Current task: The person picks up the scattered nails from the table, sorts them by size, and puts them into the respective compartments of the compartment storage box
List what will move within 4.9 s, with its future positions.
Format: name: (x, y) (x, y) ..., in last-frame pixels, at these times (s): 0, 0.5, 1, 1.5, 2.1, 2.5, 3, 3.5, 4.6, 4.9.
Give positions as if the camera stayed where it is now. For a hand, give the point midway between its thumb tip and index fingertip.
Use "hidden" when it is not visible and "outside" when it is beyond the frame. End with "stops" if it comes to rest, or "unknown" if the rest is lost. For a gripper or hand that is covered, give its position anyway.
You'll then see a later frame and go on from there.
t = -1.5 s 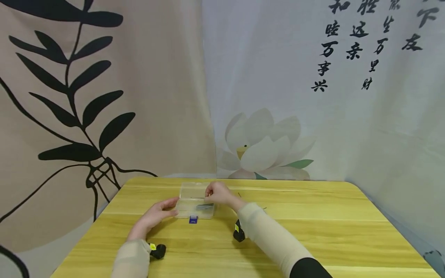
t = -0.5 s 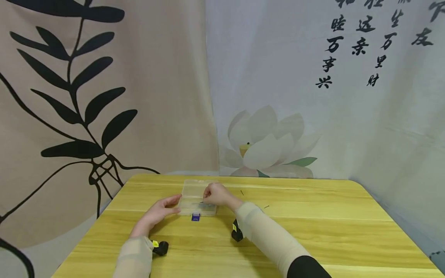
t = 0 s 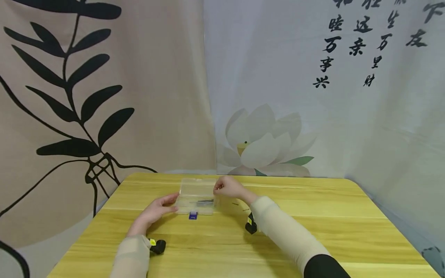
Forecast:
short dark nail: (264, 205) (264, 205) (264, 205) (264, 205) (264, 205) (265, 205) (264, 206) (264, 209) (263, 196) (260, 192)
right hand: (211, 192) (237, 190) (257, 195) (264, 197) (263, 202) (262, 203) (262, 204) (262, 207) (260, 195) (258, 191)

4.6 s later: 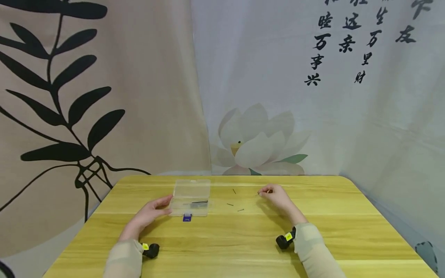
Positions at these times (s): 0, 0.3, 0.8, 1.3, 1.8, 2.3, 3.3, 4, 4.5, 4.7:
short dark nail: (258, 194) (255, 191) (252, 192) (238, 191) (223, 187) (212, 189) (201, 203) (200, 205) hidden hidden
right hand: (255, 193) (252, 190) (250, 191) (236, 189) (220, 187) (209, 189) (198, 203) (197, 204) (216, 196) (228, 197)

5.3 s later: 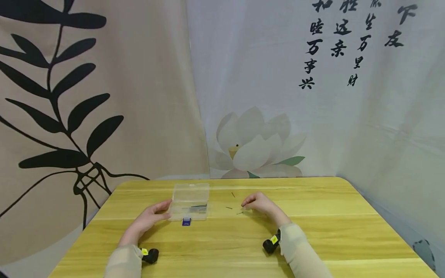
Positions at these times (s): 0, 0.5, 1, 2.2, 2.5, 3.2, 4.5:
short dark nail: (240, 213) (240, 213) (239, 214) (240, 210) (242, 206) (243, 192) (226, 192)
right hand: (238, 206) (238, 212) (237, 212) (237, 208) (240, 204) (240, 193) (224, 190)

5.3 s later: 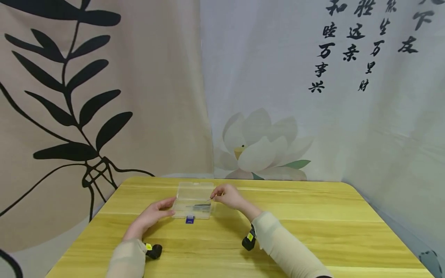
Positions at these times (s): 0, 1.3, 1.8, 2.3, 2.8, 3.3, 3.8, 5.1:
short dark nail: (210, 198) (203, 209) hidden hidden hidden hidden hidden hidden
right hand: (208, 198) (202, 208) (216, 195) (231, 189) (231, 191) (233, 193) (234, 194) (237, 197)

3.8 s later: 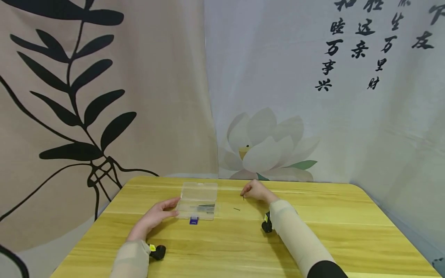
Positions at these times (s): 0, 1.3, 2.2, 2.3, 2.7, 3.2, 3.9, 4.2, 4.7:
short dark nail: (243, 197) (244, 201) (250, 185) (251, 184) (253, 183) (246, 189) (224, 194) (217, 195) (211, 200)
right hand: (238, 194) (241, 197) (247, 182) (248, 182) (250, 180) (243, 186) (221, 190) (214, 193) (208, 199)

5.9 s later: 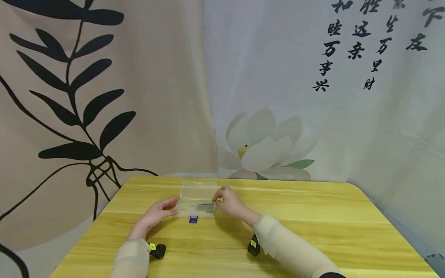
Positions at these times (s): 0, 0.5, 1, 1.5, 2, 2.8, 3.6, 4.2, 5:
short dark nail: (236, 208) (236, 208) (236, 208) (235, 207) (236, 208) (240, 203) (241, 201) (240, 195) (227, 191)
right hand: (210, 202) (231, 200) (234, 205) (233, 208) (234, 207) (237, 201) (237, 199) (237, 194) (224, 190)

